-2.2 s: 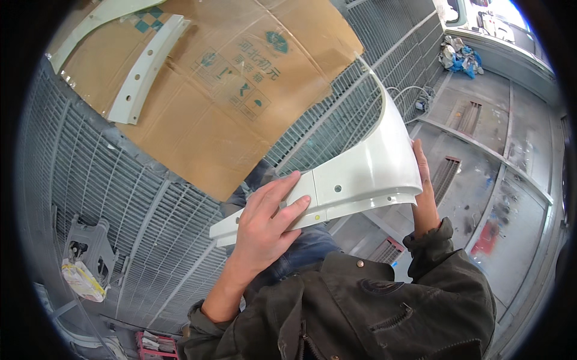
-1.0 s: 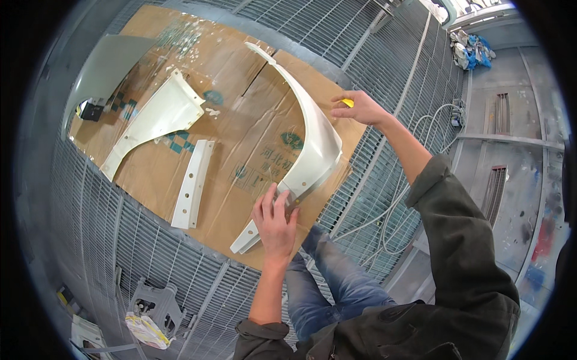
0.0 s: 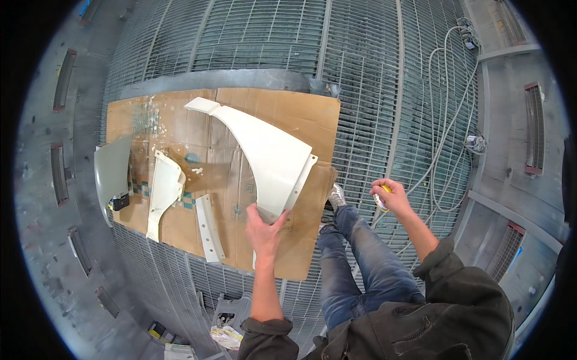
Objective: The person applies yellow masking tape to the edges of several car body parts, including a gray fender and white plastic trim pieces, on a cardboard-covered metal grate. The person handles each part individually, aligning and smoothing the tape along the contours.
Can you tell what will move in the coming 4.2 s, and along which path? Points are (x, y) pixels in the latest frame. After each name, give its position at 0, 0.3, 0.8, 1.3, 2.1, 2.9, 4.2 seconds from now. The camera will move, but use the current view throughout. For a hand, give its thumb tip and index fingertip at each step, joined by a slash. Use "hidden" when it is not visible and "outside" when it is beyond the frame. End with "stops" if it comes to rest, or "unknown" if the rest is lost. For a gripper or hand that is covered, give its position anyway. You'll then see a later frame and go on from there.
white fender panel with narrow extension: (275, 160) (276, 164) (207, 282) (185, 337) (240, 270) (198, 266) (292, 203)
yellow masking tape roll: (383, 194) (369, 201) (286, 320) outside (323, 247) (293, 285) (345, 241)
yellow masking tape strips: hidden hidden (239, 346) outside hidden hidden hidden
left hand: (287, 211)/(261, 206) (285, 220)/(258, 212) (224, 333)/(224, 322) outside/(228, 346) (222, 330)/(230, 316) (244, 298)/(235, 283) (285, 255)/(285, 238)
right hand: (373, 188)/(371, 185) (359, 192)/(355, 190) (263, 339)/(243, 326) outside (328, 186)/(296, 217) (269, 300)/(259, 272) (330, 220)/(325, 222)

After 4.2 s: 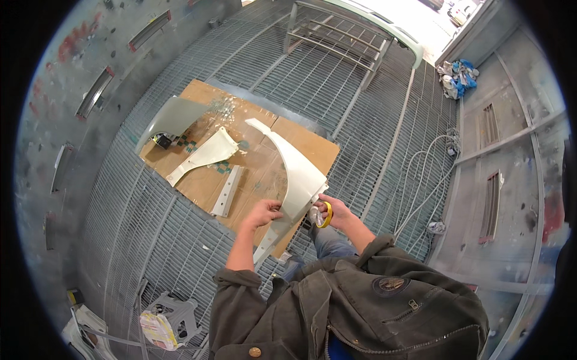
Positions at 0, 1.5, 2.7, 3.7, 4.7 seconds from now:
white fender panel with narrow extension: (302, 180) (299, 161) (240, 163) (252, 183) (295, 166)
yellow masking tape roll: (324, 214) (344, 184) (346, 230) (363, 206) (333, 185)
left hand: (281, 216)/(285, 206) (293, 200)/(278, 182) (269, 207)/(256, 197) (271, 213)/(251, 199) (273, 216)/(259, 203)
right hand: (320, 194)/(315, 199) (329, 175)/(329, 176) (352, 227)/(349, 226) (369, 202)/(366, 201) (329, 180)/(327, 180)

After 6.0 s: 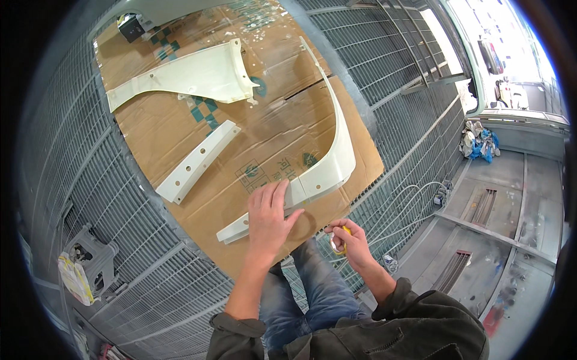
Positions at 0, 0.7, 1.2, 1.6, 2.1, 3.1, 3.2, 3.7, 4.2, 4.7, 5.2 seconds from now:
white fender panel with narrow extension: (335, 166) (336, 169) (334, 166) (357, 160) (405, 150) (455, 112) (460, 113) (412, 40) (414, 65) (458, 49) (424, 51)
yellow masking tape roll: (340, 239) (339, 230) (322, 212) (344, 202) hidden hidden hidden (492, 158) (454, 162) (462, 183) (461, 188)
yellow masking tape strips: hidden hidden hidden hidden hidden hidden hidden (383, 206) (396, 235) (400, 270) (401, 279)
left hand: (299, 212)/(285, 182) (294, 211)/(284, 186) (288, 210)/(276, 186) (309, 213)/(299, 185) (361, 217)/(342, 180) (387, 237)/(366, 136) (390, 229)/(375, 131) (387, 182)/(380, 153) (366, 211)/(379, 175) (415, 167)/(422, 167) (357, 187)/(404, 172)
right hand: (335, 228)/(331, 225) (336, 218)/(331, 214) (330, 186)/(320, 191) (359, 175)/(347, 179) (404, 169)/(390, 147) (431, 183)/(419, 147) (441, 195)/(421, 155) (467, 208)/(455, 185) (416, 219)/(406, 195) (419, 243)/(415, 211) (418, 253)/(412, 230)

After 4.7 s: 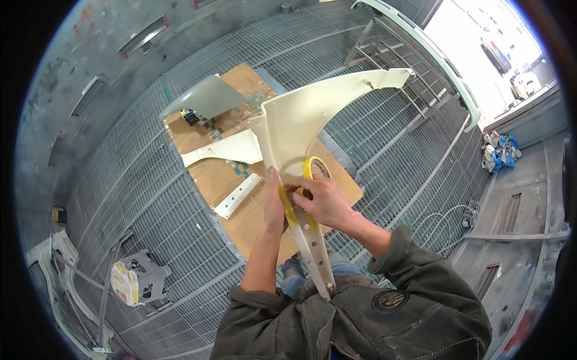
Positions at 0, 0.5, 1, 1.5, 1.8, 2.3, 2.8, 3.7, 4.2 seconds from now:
white fender panel with narrow extension: (293, 126) (285, 133) (289, 128) (266, 136) (283, 134) (294, 130) (305, 139) (273, 138) (307, 137)
yellow masking tape roll: (316, 173) (312, 174) (308, 166) (322, 224) (323, 175) (305, 171) (326, 182) (349, 193) (309, 147)
yellow masking tape strips: (290, 209) (288, 211) (290, 217) (292, 206) (298, 207) (309, 222) (314, 227) (350, 227) (311, 193)
left hand: (268, 168)/(300, 172) (261, 177)/(299, 177) (259, 175)/(296, 173) (248, 179)/(292, 175) (256, 176)/(295, 169) (265, 178)/(297, 172) (276, 180)/(312, 180) (248, 178)/(285, 176) (284, 175)/(311, 178)
right hand: (293, 196)/(289, 185) (289, 198)/(287, 190) (287, 196)/(289, 190) (324, 262)/(326, 259) (304, 199)/(308, 196) (304, 200)/(304, 196) (327, 212)/(326, 205) (336, 203)/(344, 203) (286, 164)/(298, 165)

